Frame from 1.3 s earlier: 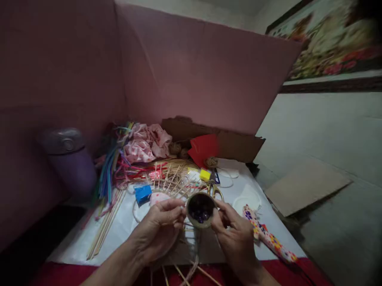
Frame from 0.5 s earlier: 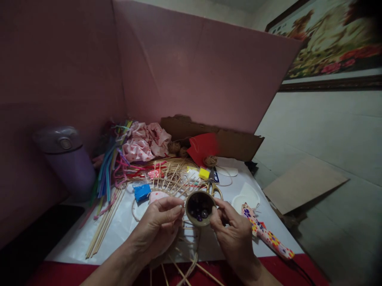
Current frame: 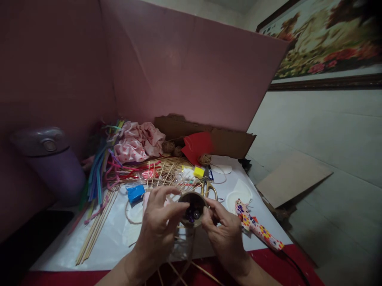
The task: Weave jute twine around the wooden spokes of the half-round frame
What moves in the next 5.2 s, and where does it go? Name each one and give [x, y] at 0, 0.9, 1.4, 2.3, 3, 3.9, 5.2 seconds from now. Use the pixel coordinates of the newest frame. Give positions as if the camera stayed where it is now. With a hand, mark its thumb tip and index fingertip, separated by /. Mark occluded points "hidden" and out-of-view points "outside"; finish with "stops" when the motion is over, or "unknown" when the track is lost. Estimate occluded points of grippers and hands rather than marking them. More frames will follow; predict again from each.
small round cup of dark beads: [192, 210] [228, 154] [224, 156] [217, 158] stops
half-round spoked frame with pink dotted center: [172, 230] [172, 230] [172, 230] [170, 223] [170, 212] [173, 220] [181, 240]
left hand: [177, 209]/[189, 204] [169, 205]/[172, 199] [164, 202]/[167, 196] [152, 200]/[148, 188] [153, 188]/[151, 181] unknown
right hand: [206, 209]/[199, 201] [236, 153]/[234, 156] unknown

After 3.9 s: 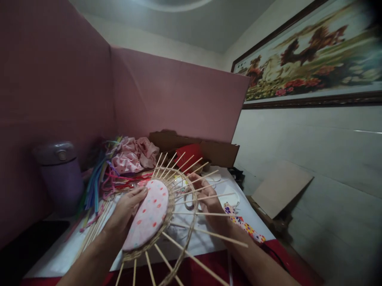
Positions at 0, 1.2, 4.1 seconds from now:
half-round spoked frame with pink dotted center: [165, 214] [171, 231] [172, 238]
right hand: [195, 192]/[194, 181] [194, 188]/[195, 192] [185, 201]/[189, 207]

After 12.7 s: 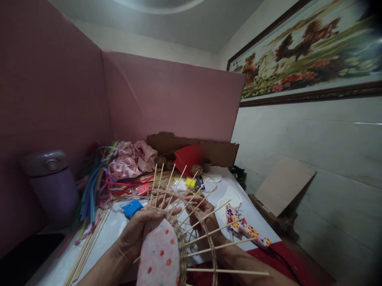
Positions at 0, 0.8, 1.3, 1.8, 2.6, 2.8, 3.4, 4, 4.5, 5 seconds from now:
half-round spoked frame with pink dotted center: [177, 250] [176, 252] [178, 248] [172, 248] [162, 247] [160, 246] [159, 247] [157, 241] [156, 239] [144, 242]
strand of jute twine: hidden [187, 203] [186, 202] [186, 199] [195, 193] [193, 200] [181, 210] [178, 207] [176, 204] [181, 205]
right hand: [187, 204]/[186, 201] [188, 204]/[186, 201] [184, 205]/[184, 208] [191, 198]/[194, 201] [207, 184]/[208, 185] [204, 189]/[208, 193] [184, 237]/[184, 234] [188, 221]/[179, 204] [187, 210]/[183, 206] [199, 206]/[196, 208]

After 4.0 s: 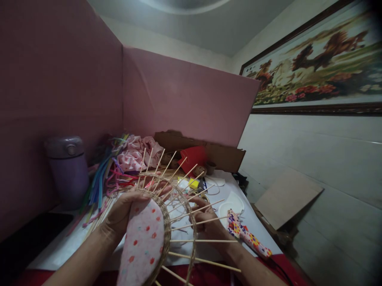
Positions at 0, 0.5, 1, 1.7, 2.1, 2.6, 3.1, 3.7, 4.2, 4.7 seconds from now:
half-round spoked frame with pink dotted center: [161, 234] [160, 232] [149, 233] [149, 234] [147, 228] [141, 226] [157, 229] [158, 227] [163, 230] [166, 229]
strand of jute twine: [182, 204] [181, 201] [186, 202] [179, 215] [183, 208] [185, 207] [180, 212] [181, 209] [183, 210] [184, 210]
left hand: [152, 199]/[163, 181] [149, 197]/[159, 180] [145, 197]/[153, 179] [148, 198]/[153, 182] [142, 194]/[148, 179] [134, 191]/[139, 176] [144, 194]/[139, 189] [145, 194]/[141, 188] [149, 197]/[145, 192] [154, 187]/[153, 183]
right hand: [191, 219]/[184, 201] [191, 208]/[188, 203] [203, 206]/[200, 207] [185, 232]/[182, 232] [192, 215]/[187, 214] [204, 195]/[194, 215] [186, 214]/[188, 216] [184, 212]/[187, 214] [191, 209]/[188, 211] [192, 207]/[193, 209]

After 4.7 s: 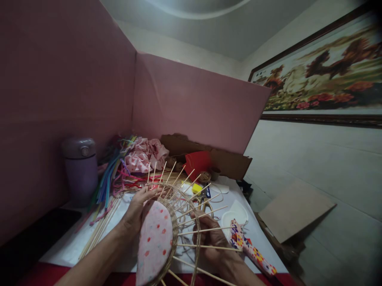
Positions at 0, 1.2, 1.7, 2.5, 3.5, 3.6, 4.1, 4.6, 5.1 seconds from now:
half-round spoked frame with pink dotted center: [169, 235] [167, 236] [169, 236] [165, 235] [159, 232] [159, 230] [157, 229] [158, 231] [157, 233]
strand of jute twine: [188, 217] [186, 213] [191, 216] [192, 213] [209, 230] [210, 230] [183, 227] [184, 229] [187, 231]
left hand: [160, 191]/[158, 187] [183, 200]/[186, 200] [185, 212]/[188, 215] [183, 208]/[190, 205] [172, 202]/[181, 198] [172, 200]/[180, 195] [170, 200]/[181, 197] [171, 201]/[184, 199] [184, 206]/[183, 201]
right hand: [196, 215]/[196, 217] [192, 217]/[191, 217] [191, 215]/[193, 217] [195, 214]/[190, 216] [216, 217]/[213, 221] [217, 217]/[212, 220] [191, 244]/[180, 233] [194, 244]/[184, 235] [198, 243]/[189, 237]

